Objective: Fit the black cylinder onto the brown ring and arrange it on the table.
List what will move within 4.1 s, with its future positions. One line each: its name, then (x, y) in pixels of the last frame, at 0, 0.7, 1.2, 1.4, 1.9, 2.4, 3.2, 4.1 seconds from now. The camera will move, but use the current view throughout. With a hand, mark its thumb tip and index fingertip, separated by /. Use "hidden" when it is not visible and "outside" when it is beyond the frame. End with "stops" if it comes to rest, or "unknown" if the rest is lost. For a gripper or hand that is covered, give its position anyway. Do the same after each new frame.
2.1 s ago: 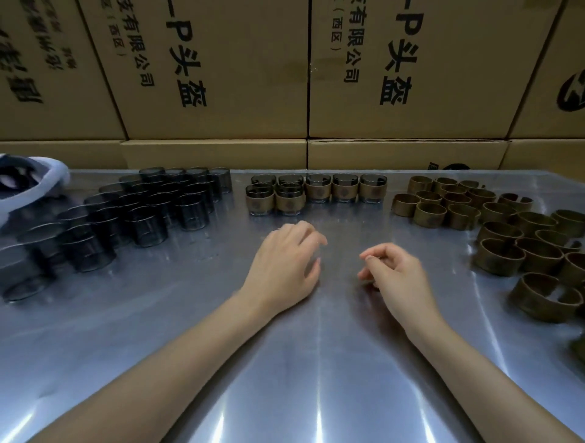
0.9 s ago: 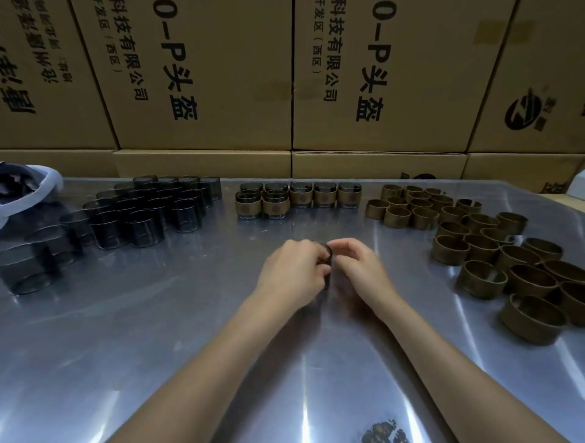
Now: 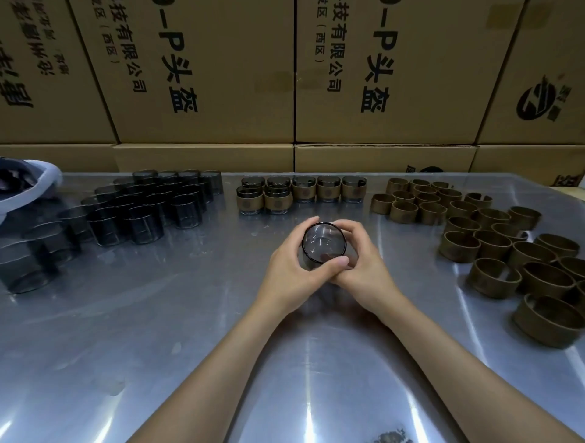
dark translucent cylinder: (324, 246) (309, 253) (320, 245) (318, 242) (321, 244) (321, 236) (319, 236) (327, 238)
left hand: (347, 262)/(322, 219) (303, 218)/(305, 237) (313, 241)/(318, 225) (341, 257)/(318, 228) (322, 224)/(320, 230) (284, 213)/(313, 223) (342, 244)/(328, 221) (312, 208)/(327, 233)
right hand: (319, 271)/(328, 228) (294, 282)/(303, 232) (307, 273)/(312, 233) (306, 270)/(314, 235) (300, 261)/(314, 224) (299, 257)/(327, 225) (307, 257)/(329, 227) (307, 257)/(327, 217)

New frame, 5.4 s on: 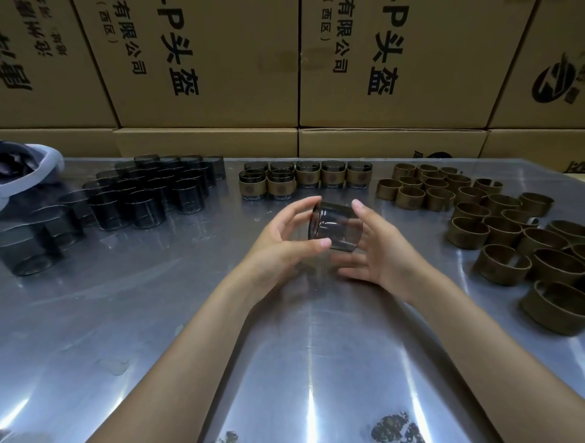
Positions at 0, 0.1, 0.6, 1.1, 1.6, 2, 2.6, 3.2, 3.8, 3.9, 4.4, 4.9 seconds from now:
dark translucent cylinder: (335, 227) (338, 227) (333, 245) (334, 248) (334, 248) (334, 248) (334, 248) (334, 248) (329, 245) (328, 244) (337, 225) (344, 226)
brown split ring: (468, 233) (468, 233) (468, 233) (445, 233) (425, 233) (342, 193) (331, 206) (337, 227) (333, 226) (333, 224) (338, 202) (345, 216)
left hand: (333, 246)/(324, 201) (331, 247)/(324, 197) (337, 255)/(327, 218) (308, 212)/(318, 212) (304, 209)/(317, 212) (310, 199)/(321, 200) (316, 198)/(323, 196) (325, 216)/(333, 216) (320, 215)/(327, 221) (318, 215)/(330, 223) (318, 198)/(338, 206) (318, 196)/(326, 206)
right hand: (346, 205)/(326, 220) (344, 207)/(332, 218) (322, 265)/(336, 228) (424, 224)/(437, 206) (411, 230)/(421, 219) (349, 213)/(345, 208) (344, 206)/(337, 185) (353, 215)/(335, 214) (328, 222)/(332, 222) (329, 221)/(332, 224) (347, 203)/(335, 201) (361, 193)/(349, 201)

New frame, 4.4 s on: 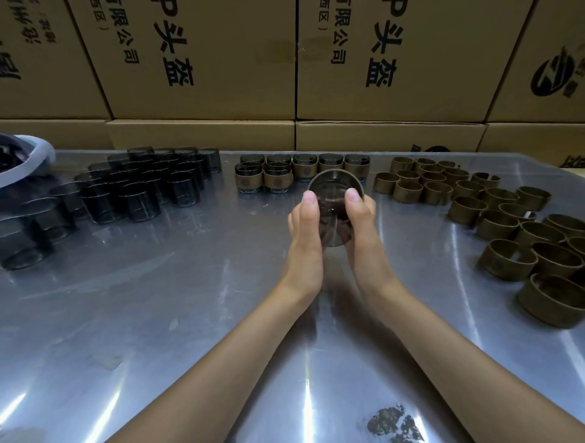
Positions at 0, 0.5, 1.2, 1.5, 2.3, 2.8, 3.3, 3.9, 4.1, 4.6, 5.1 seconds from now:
dark translucent cylinder: (335, 217) (341, 218) (332, 214) (338, 215) (338, 253) (340, 259) (346, 243) (335, 196) (323, 181) (308, 175) (305, 176)
brown split ring: (335, 193) (343, 207) (333, 207) (339, 214) (338, 236) (340, 239) (346, 240) (335, 197) (325, 181) (310, 176) (305, 179)
left hand: (315, 190)/(335, 199) (315, 188)/(323, 199) (326, 197)/(333, 205) (323, 213)/(342, 218) (303, 175)/(319, 231) (308, 186)/(314, 238) (370, 252)/(347, 235) (337, 199)/(328, 200) (328, 180)/(322, 182) (307, 180)/(306, 174) (307, 182)/(295, 160)
right hand: (344, 195)/(332, 193) (359, 184)/(346, 193) (351, 195)/(317, 209) (363, 197)/(318, 202) (355, 176)/(356, 227) (370, 181)/(355, 239) (385, 189)/(361, 233) (361, 205)/(347, 218) (349, 214)/(342, 222) (347, 226)/(340, 224) (346, 226)/(340, 225)

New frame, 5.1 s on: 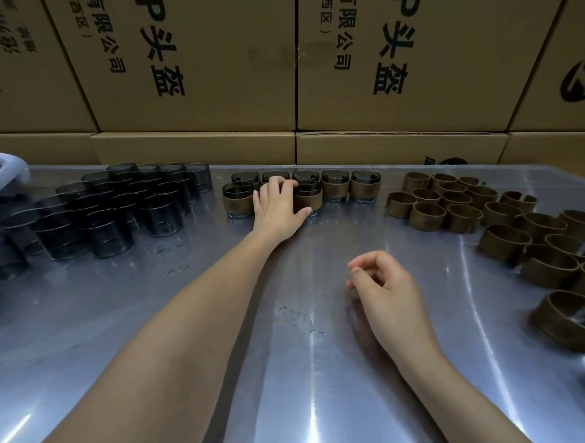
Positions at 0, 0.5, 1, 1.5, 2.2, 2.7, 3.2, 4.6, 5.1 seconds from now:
dark translucent cylinder: (109, 233) (109, 233) (109, 228) (265, 276) (321, 274) (299, 290) (323, 265) (310, 271) (314, 278)
left hand: (308, 206)/(293, 180) (278, 229)/(272, 201) (128, 239)/(110, 222) (268, 282)/(270, 271) (345, 298)/(318, 241) (289, 240)/(293, 263) (325, 280)/(316, 236) (280, 253)/(319, 259) (288, 248)/(319, 250)
right hand: (356, 269)/(348, 269) (357, 268)/(349, 269) (357, 268)/(349, 270) (330, 281)/(330, 278) (306, 309)/(313, 246) (271, 327)/(287, 260) (293, 304)/(316, 256) (262, 312)/(304, 248) (277, 305)/(299, 247)

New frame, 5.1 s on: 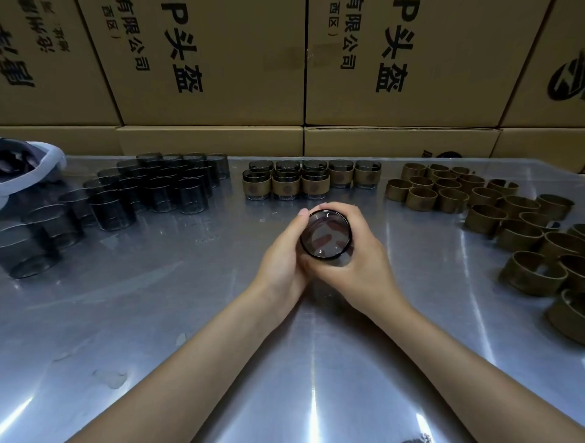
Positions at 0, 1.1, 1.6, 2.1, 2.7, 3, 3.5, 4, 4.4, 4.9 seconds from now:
dark translucent cylinder: (326, 237) (340, 232) (320, 243) (324, 231) (322, 228) (322, 225) (329, 223) (332, 232) (335, 246) (336, 252)
left hand: (306, 213)/(330, 216) (333, 222)/(344, 217) (295, 200)/(322, 226) (323, 222)/(328, 224) (320, 216)/(319, 213) (318, 240)/(310, 205) (334, 231)/(314, 212) (339, 251)/(318, 216) (340, 267)/(327, 228) (319, 226)/(319, 215)
right hand: (299, 254)/(317, 209) (315, 258)/(313, 218) (295, 275)/(305, 223) (312, 236)/(328, 186) (333, 258)/(325, 204) (341, 224)/(328, 203) (326, 251)/(345, 208) (321, 254)/(342, 209) (324, 269)/(348, 230) (404, 202)/(406, 201)

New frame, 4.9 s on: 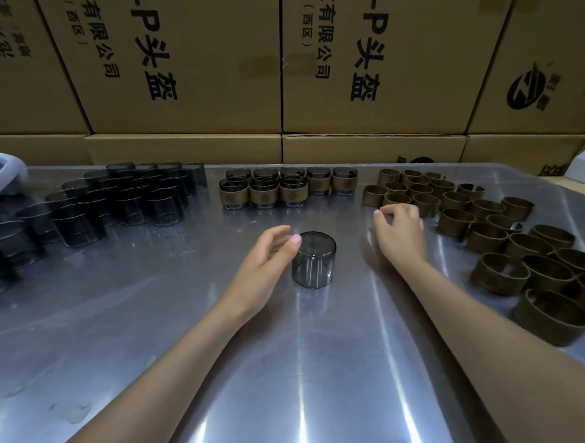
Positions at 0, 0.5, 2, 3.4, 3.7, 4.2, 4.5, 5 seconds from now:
dark translucent cylinder: (314, 259) (314, 259) (314, 259) (318, 266) (318, 257) (322, 251) (322, 250) (312, 241)
brown split ring: (396, 200) (390, 201) (311, 241) (312, 243) (315, 241) (317, 227) (315, 225) (310, 234)
left hand: (295, 236)/(296, 224) (289, 230)/(292, 223) (312, 240)/(315, 232) (305, 222)/(333, 232) (316, 227)/(330, 230) (301, 219)/(330, 223) (298, 214)/(330, 220) (301, 212)/(310, 218)
right hand: (380, 208)/(381, 207) (385, 209)/(401, 186) (308, 257)/(311, 209) (317, 240)/(313, 223) (325, 245)/(323, 223) (332, 233)/(337, 197) (339, 231)/(339, 198) (319, 229)/(311, 219)

